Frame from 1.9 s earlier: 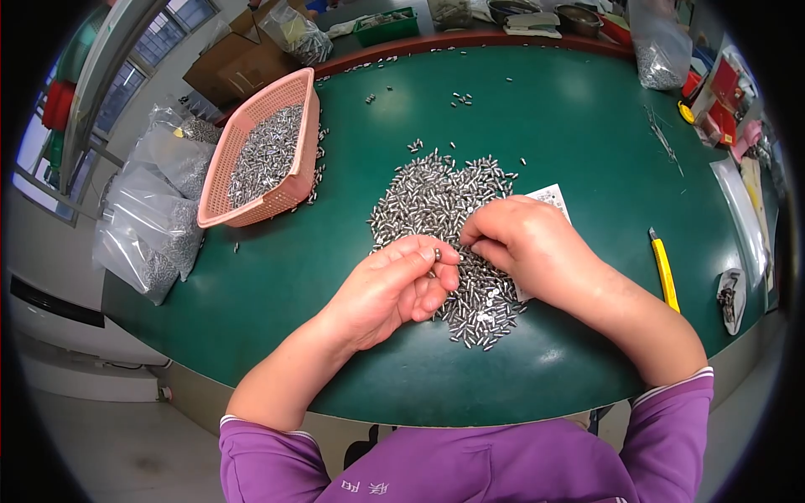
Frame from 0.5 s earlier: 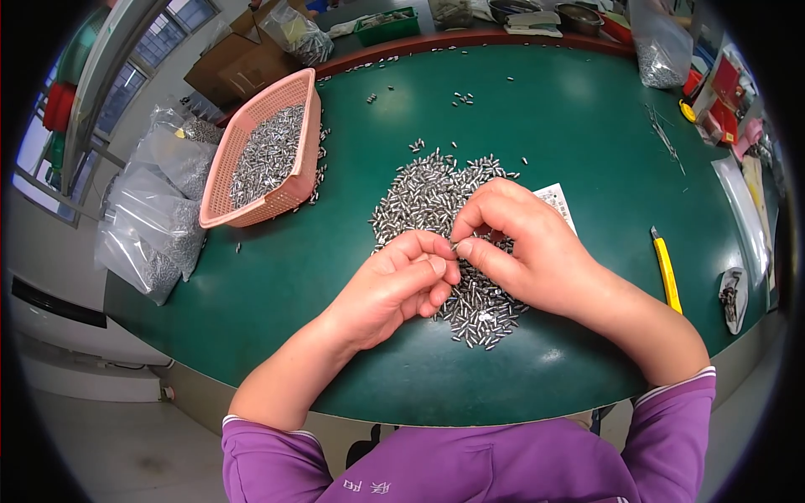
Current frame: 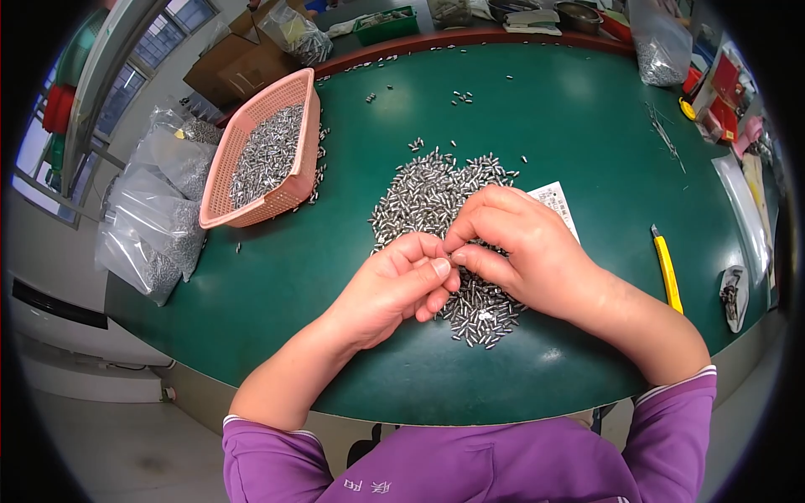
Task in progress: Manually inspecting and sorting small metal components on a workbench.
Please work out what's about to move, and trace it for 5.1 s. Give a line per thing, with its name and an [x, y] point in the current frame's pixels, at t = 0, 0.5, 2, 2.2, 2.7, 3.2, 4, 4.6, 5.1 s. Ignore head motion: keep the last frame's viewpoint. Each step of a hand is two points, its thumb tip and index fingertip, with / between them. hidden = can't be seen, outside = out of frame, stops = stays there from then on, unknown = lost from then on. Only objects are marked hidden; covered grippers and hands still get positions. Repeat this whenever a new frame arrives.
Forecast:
handful of small metal components: [448, 258] [439, 257] [448, 253] [446, 258] [446, 263] [428, 258] [435, 261] [444, 260] [432, 257]
left hand: [443, 257]/[453, 256] [434, 248]/[453, 257] [433, 252]/[451, 254] [437, 253]/[459, 247] [438, 258]/[455, 257] [420, 244]/[443, 253] [432, 247]/[448, 258] [442, 257]/[456, 251] [426, 238]/[447, 255]
right hand: [465, 256]/[461, 243] [479, 258]/[471, 242] [465, 251]/[455, 228] [460, 264]/[435, 227] [462, 265]/[438, 216] [477, 258]/[473, 246] [477, 255]/[468, 239] [462, 255]/[440, 219] [478, 265]/[468, 252]

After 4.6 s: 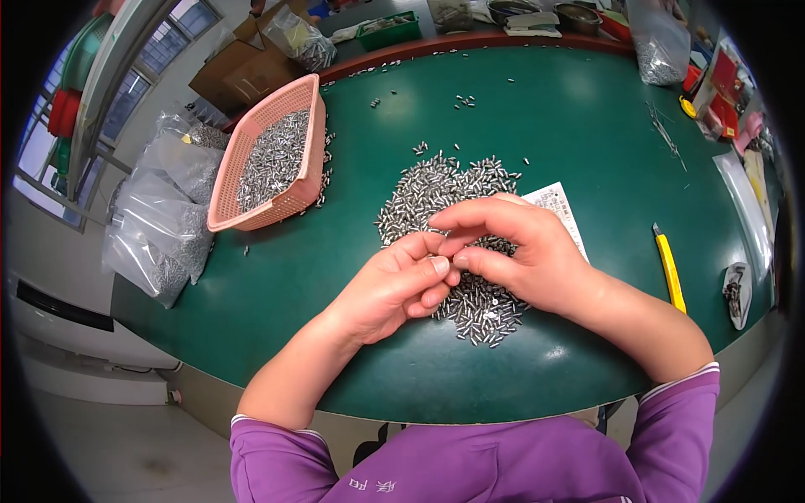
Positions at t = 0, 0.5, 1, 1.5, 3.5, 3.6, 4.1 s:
left hand: [447, 257]/[460, 251] [430, 239]/[451, 255] [443, 254]/[455, 245] [431, 240]/[448, 252] [432, 248]/[450, 257] [431, 249]/[449, 258] [448, 259]/[459, 257]
right hand: [465, 256]/[444, 220] [482, 265]/[472, 252] [460, 260]/[457, 247] [484, 266]/[474, 248] [482, 263]/[478, 255] [478, 260]/[473, 250] [464, 255]/[453, 228]

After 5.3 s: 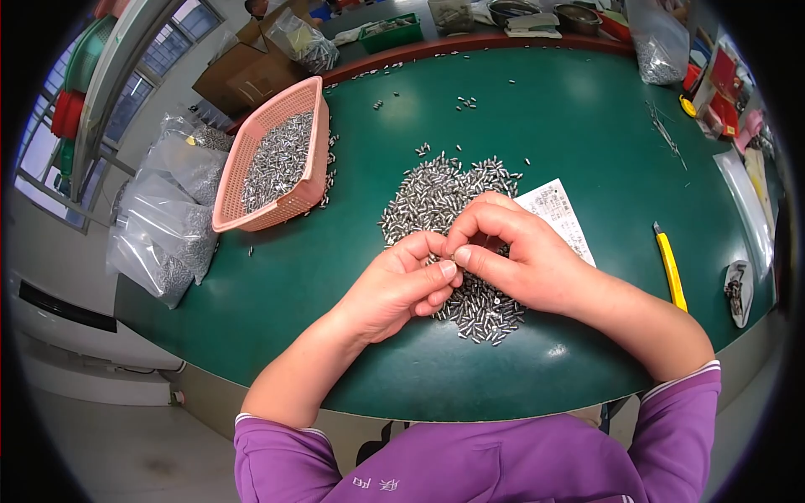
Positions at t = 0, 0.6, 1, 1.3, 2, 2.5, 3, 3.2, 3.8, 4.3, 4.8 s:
handful of small metal components: [448, 259] [438, 262] [428, 264] [428, 262] [451, 255] [430, 261] [434, 258] [442, 251] [448, 269] [450, 268] [442, 253]
left hand: [449, 259]/[456, 254] [433, 248]/[453, 256] [424, 238]/[450, 249] [426, 238]/[447, 245] [446, 253]/[453, 246] [425, 237]/[437, 260] [429, 237]/[440, 254] [434, 242]/[443, 249] [445, 261]/[453, 260] [448, 260]/[459, 259] [436, 236]/[450, 254]
right hand: [464, 253]/[460, 246] [482, 264]/[480, 256] [502, 240]/[493, 218] [485, 251]/[477, 236] [463, 253]/[454, 242] [474, 260]/[469, 248] [470, 259]/[469, 250] [469, 245]/[471, 235] [467, 254]/[472, 239] [461, 271]/[458, 253] [464, 258]/[458, 242]

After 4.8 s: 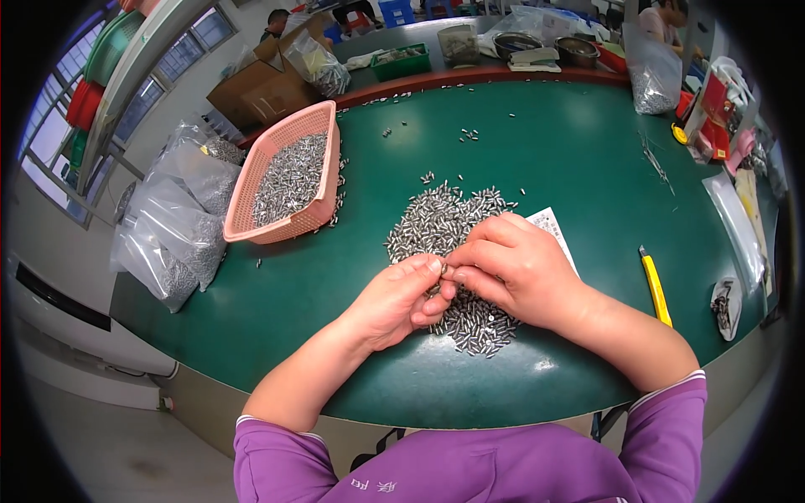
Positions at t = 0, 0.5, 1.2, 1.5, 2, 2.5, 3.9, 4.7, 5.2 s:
handful of small metal components: [443, 272] [443, 268] [444, 265] [446, 267] [445, 268] [445, 266] [442, 270] [411, 243] [407, 233]
left hand: [438, 257]/[450, 274] [438, 254]/[448, 271] [438, 255]/[449, 273] [440, 255]/[451, 275] [439, 255]/[452, 273] [439, 260]/[453, 271] [437, 258]/[451, 274] [409, 233]/[419, 248] [403, 229]/[405, 237]
right hand: [463, 276]/[457, 262] [462, 279]/[456, 261] [462, 277]/[460, 261] [462, 280]/[457, 260] [463, 277]/[459, 260] [461, 279]/[458, 260] [457, 282]/[454, 261] [464, 274]/[461, 247] [587, 267]/[581, 240]

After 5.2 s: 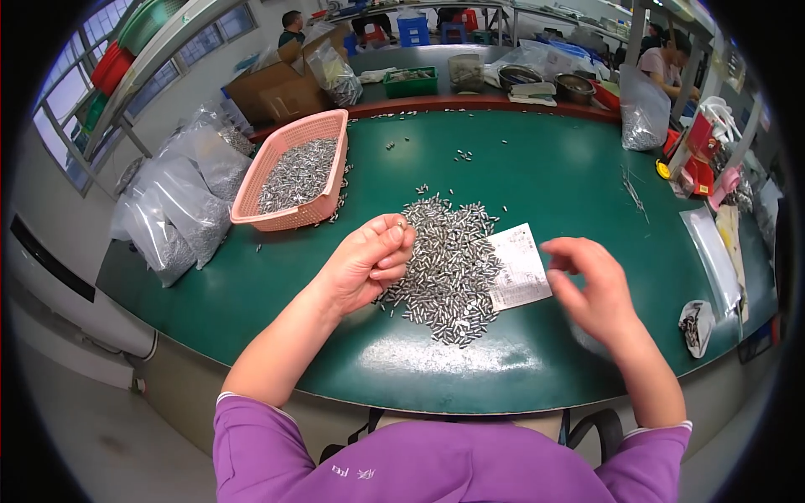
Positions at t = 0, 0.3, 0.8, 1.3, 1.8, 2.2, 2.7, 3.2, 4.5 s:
yellow utility knife: [622, 302] [622, 302] [622, 302] [622, 302] [622, 302] [622, 302] [622, 302] [630, 297] [663, 259]
crumpled stained white cloth: [696, 327] [696, 327] [696, 327] [696, 327] [696, 327] [696, 327] [696, 327] [696, 327] [613, 337]
handful of small metal components: [401, 228] [355, 206] hidden hidden hidden hidden hidden hidden hidden
left hand: [398, 223]/[399, 232] [347, 187]/[355, 193] [310, 159]/[290, 143] [592, 501]/[622, 501] outside/[613, 499] outside [543, 483]/[584, 473] [466, 372]/[492, 343] unknown
right hand: [555, 274]/[551, 249] [595, 268]/[594, 248] [572, 281]/[571, 266] [442, 339]/[414, 332] [442, 385]/[415, 368] [435, 410]/[409, 392] [485, 376]/[460, 376] [629, 320]/[637, 288] [621, 341]/[618, 313]

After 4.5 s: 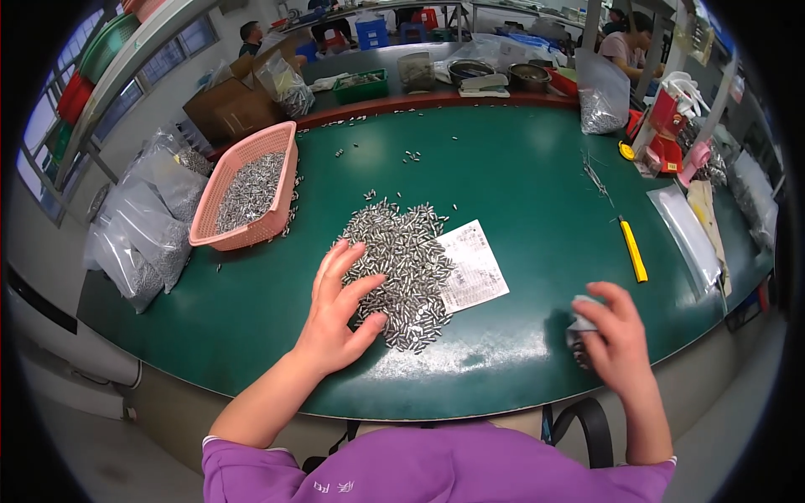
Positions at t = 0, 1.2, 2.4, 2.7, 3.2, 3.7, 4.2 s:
crumpled stained white cloth: [584, 329] [570, 170] [543, 197] [525, 155] [507, 127] [565, 138] [520, 177]
right hand: [592, 333]/[585, 305] [572, 169]/[562, 156] [531, 171]/[528, 168] [520, 142]/[521, 136] [505, 119]/[506, 112] [564, 137]/[560, 126] [522, 188]/[515, 174]

